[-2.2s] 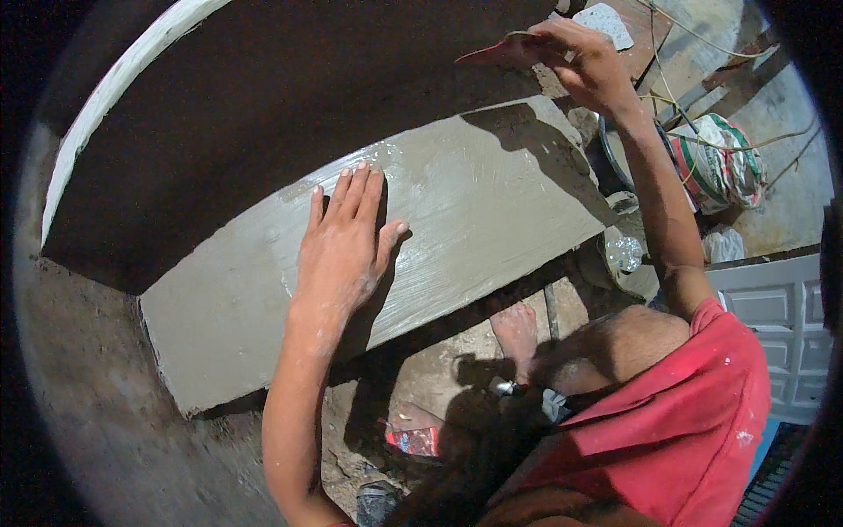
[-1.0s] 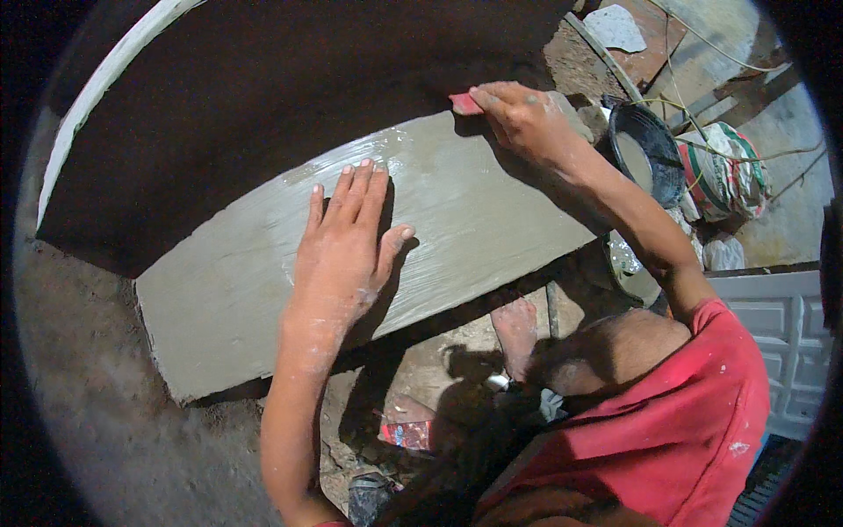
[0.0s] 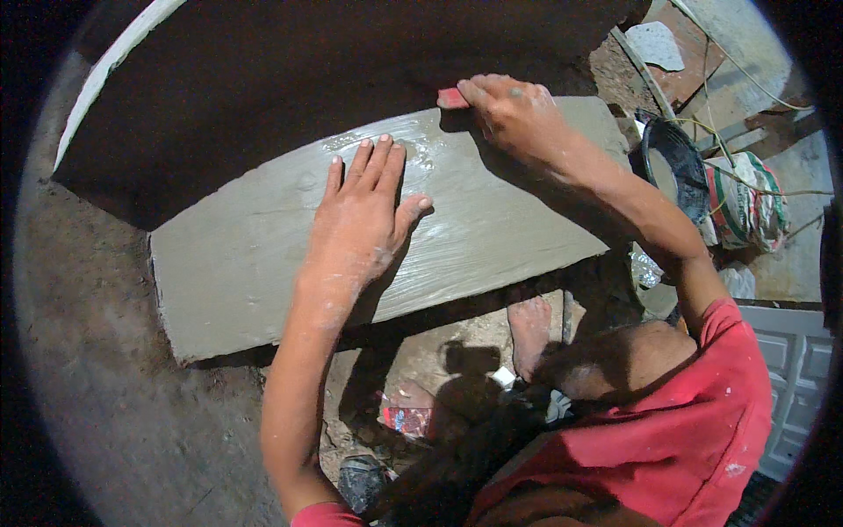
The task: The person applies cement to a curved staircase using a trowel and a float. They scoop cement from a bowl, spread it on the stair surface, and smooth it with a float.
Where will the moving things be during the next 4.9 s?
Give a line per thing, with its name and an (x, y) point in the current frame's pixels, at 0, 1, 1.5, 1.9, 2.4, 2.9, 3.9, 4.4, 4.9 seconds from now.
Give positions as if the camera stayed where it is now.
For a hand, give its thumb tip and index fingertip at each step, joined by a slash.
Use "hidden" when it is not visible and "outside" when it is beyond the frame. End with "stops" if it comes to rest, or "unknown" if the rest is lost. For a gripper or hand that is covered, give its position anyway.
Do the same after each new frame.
red plastic scraper float: (453, 97) (389, 111) (370, 127) (346, 123) (322, 135) (293, 141) (236, 165) (229, 175) (196, 194)
left hand: (420, 199)/(395, 146) (412, 213)/(379, 155) (397, 222)/(361, 165) (388, 227)/(351, 172) (383, 233)/(342, 181) (373, 245)/(330, 200) (335, 265)/(295, 227) (331, 265)/(289, 230) (328, 270)/(291, 243)
right hand: (487, 114)/(466, 87) (431, 127)/(408, 98) (406, 133)/(385, 111) (384, 131)/(363, 110) (364, 142)/(343, 119) (330, 153)/(314, 130) (273, 170)/(255, 152) (256, 173)/(243, 159) (223, 190)/(211, 178)

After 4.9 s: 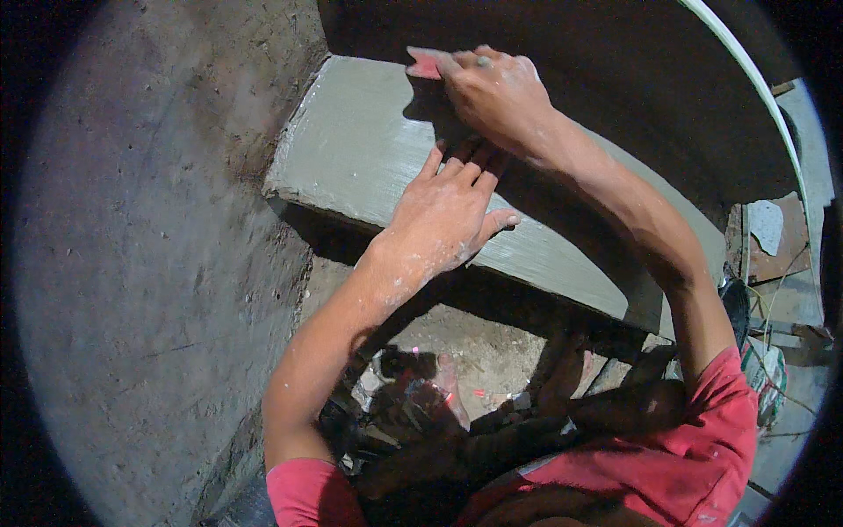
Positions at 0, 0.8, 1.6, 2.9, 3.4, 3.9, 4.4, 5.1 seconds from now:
red plastic scraper float: (427, 63) (353, 40) (296, 120) (232, 338) (272, 291) (663, 161) (657, 164) (605, 187)
left hand: (507, 217)/(483, 172) (520, 217)/(492, 178) (498, 286)/(480, 239) (476, 343)/(447, 304) (475, 352)/(457, 317) (494, 351)/(500, 309) (515, 342)/(542, 299) (554, 270)/(561, 202)
right hand: (457, 81)/(451, 64) (371, 50)/(373, 47) (324, 136)/(324, 127) (292, 315)/(262, 310) (328, 284)/(308, 269) (670, 188)/(669, 156) (666, 200)/(669, 169) (622, 202)/(627, 172)

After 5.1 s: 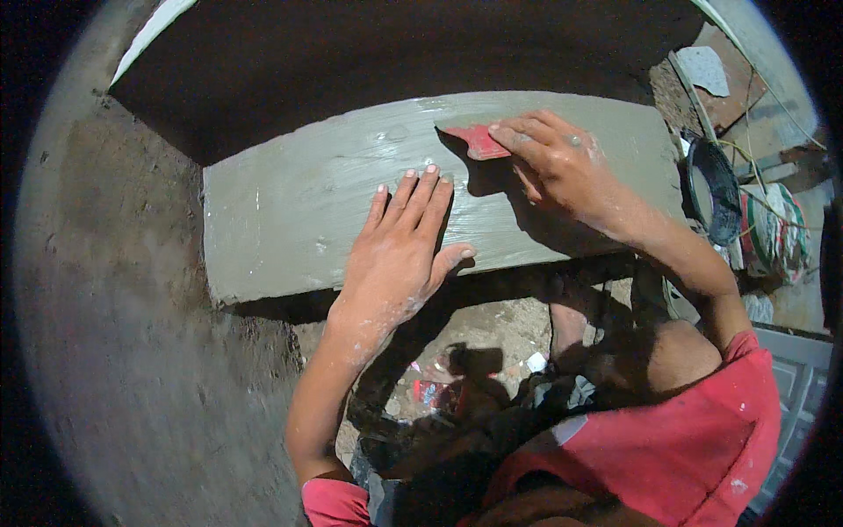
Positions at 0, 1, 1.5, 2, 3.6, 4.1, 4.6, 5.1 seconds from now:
red plastic scraper float: (481, 140) (406, 168) (382, 116) (339, 113) (276, 151) (247, 148) (214, 164) (362, 85)
left hand: (467, 249)/(440, 182) (520, 355)/(510, 291) (475, 341)/(463, 306) (392, 316)/(371, 304) (254, 287)/(239, 254) (234, 298)/(216, 260) (203, 313)/(185, 279) (244, 319)/(226, 280)
right hand: (508, 143)/(493, 112) (449, 191)/(419, 155) (427, 141)/(404, 112) (376, 137)/(358, 116) (307, 162)/(296, 146) (262, 160)/(259, 145) (229, 171)/(228, 165) (398, 95)/(368, 72)

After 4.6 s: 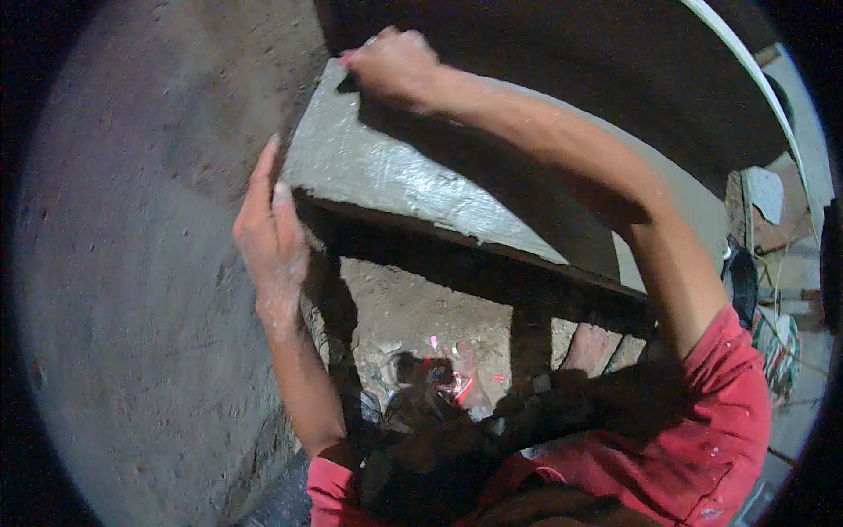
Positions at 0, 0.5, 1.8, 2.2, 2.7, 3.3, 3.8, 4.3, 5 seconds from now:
red plastic scraper float: (348, 59) (531, 68) (615, 264) (666, 155) (711, 163) (707, 265) (719, 317) (660, 342) (697, 316)
left hand: (276, 186)/(273, 144) (334, 209)/(336, 160) (523, 204)/(552, 168) (566, 213)/(589, 180) (591, 220)/(624, 188) (618, 219)/(653, 194) (643, 242)/(674, 225) (641, 257)/(678, 238) (633, 253)/(672, 228)
right hand: (360, 73)/(359, 68) (556, 92)/(541, 61) (627, 294)/(630, 264) (674, 181)/(672, 153) (720, 190)/(718, 163) (706, 300)/(719, 273) (714, 356)/(729, 332) (656, 373)/(668, 354) (687, 348)/(704, 328)

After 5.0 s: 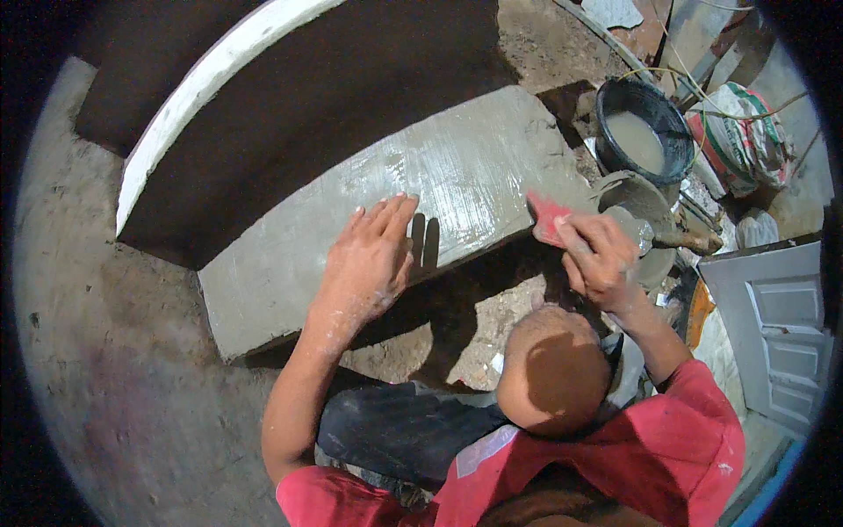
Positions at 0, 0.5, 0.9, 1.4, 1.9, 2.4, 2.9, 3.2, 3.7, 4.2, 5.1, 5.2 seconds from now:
red plastic scraper float: (551, 219) (645, 214) (632, 224) (622, 230) (621, 227) (644, 216) (653, 218) (655, 211) hidden hidden (619, 220) (617, 215)
left hand: (398, 250)/(412, 198) (398, 249)/(413, 201) (420, 244)/(442, 196) (443, 246)/(460, 197) (446, 253)/(458, 202) (464, 244)/(469, 198) (280, 217)/(258, 184) (237, 364)/(226, 363) (383, 314)/(379, 312) (352, 349)/(339, 342) (375, 347)/(356, 344) (378, 349)/(359, 346)
right hand: (573, 253)/(565, 224) (661, 230)/(666, 217) (649, 215)/(653, 213) (635, 224)/(636, 227) (634, 218)/(636, 215) (654, 217)/(664, 204) (666, 219)/(678, 209) (665, 216)/(680, 206) (655, 215)/(666, 200) (658, 229)/(663, 212) (644, 218)/(643, 202) (640, 207)/(637, 192)

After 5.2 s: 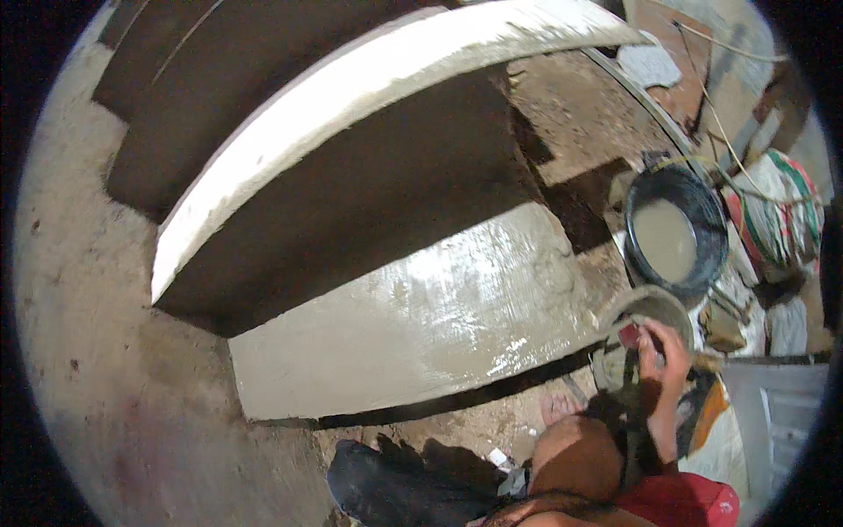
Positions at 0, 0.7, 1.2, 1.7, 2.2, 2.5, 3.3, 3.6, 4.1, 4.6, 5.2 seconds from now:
red plastic scraper float: (630, 335) (638, 344) (638, 344) (638, 344) (632, 335) (645, 324) outside outside outside outside outside
left hand: (378, 443)/(363, 435) (388, 480)/(375, 470) (365, 487)/(354, 472) (367, 490)/(362, 479) (331, 495)/(333, 480) (300, 485)/(283, 464) (347, 185)/(317, 159) (348, 191)/(318, 163) (343, 194)/(322, 170) (329, 184)/(321, 169) (333, 171)/(328, 164)
right hand: (648, 340)/(649, 323) (532, 376)/(522, 359) (550, 401)/(543, 386) (497, 409)/(493, 394) (649, 341)/(659, 337) (653, 327)/(660, 310) outside outside outside outside outside

